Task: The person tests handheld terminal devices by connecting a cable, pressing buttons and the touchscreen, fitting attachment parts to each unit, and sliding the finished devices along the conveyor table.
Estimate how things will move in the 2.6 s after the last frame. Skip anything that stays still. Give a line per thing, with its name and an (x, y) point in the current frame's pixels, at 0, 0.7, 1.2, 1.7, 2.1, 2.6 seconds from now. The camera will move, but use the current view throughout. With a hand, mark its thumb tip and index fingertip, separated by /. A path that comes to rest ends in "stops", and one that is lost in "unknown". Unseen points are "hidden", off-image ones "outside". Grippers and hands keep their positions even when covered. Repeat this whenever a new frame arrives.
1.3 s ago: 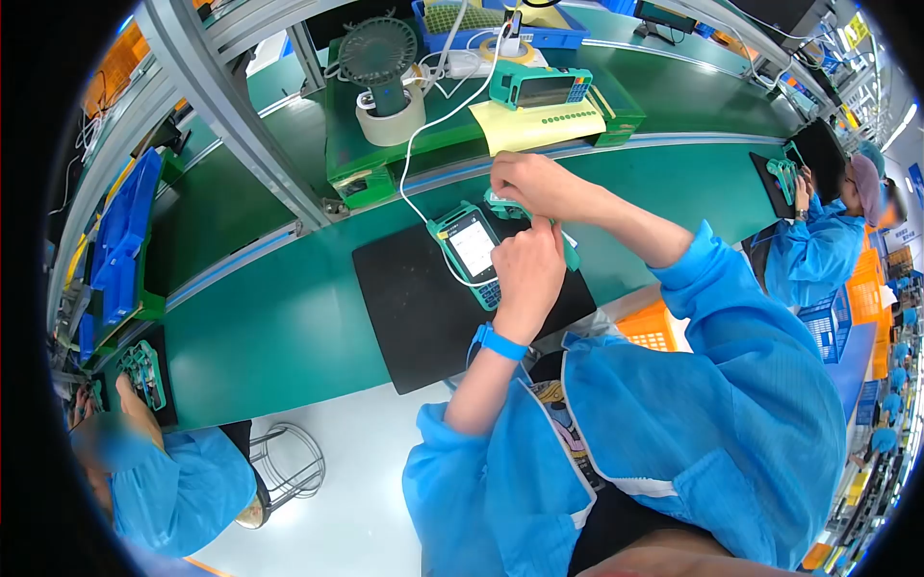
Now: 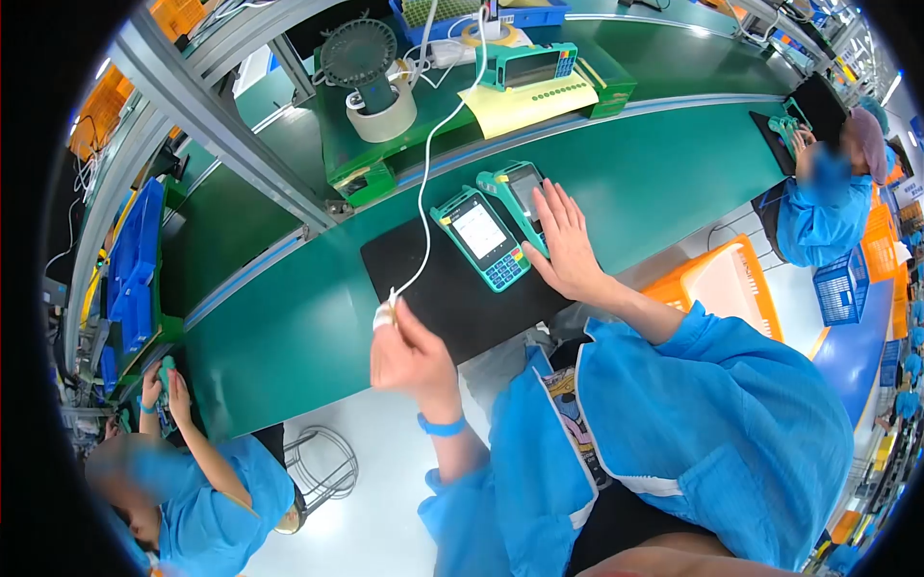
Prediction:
white charging cable: (422, 202) (416, 213) (418, 205) (406, 175) stops
left hand: (401, 297)/(396, 300) (454, 263)/(467, 273) (466, 255)/(475, 270) (467, 258)/(475, 272) (472, 251)/(476, 267) (477, 247)/(476, 262)
right hand: (529, 244)/(538, 191) (489, 285)/(481, 234) (489, 283)/(480, 236) (545, 103)/(542, 90) (537, 100)/(538, 93) (535, 102)/(536, 93)

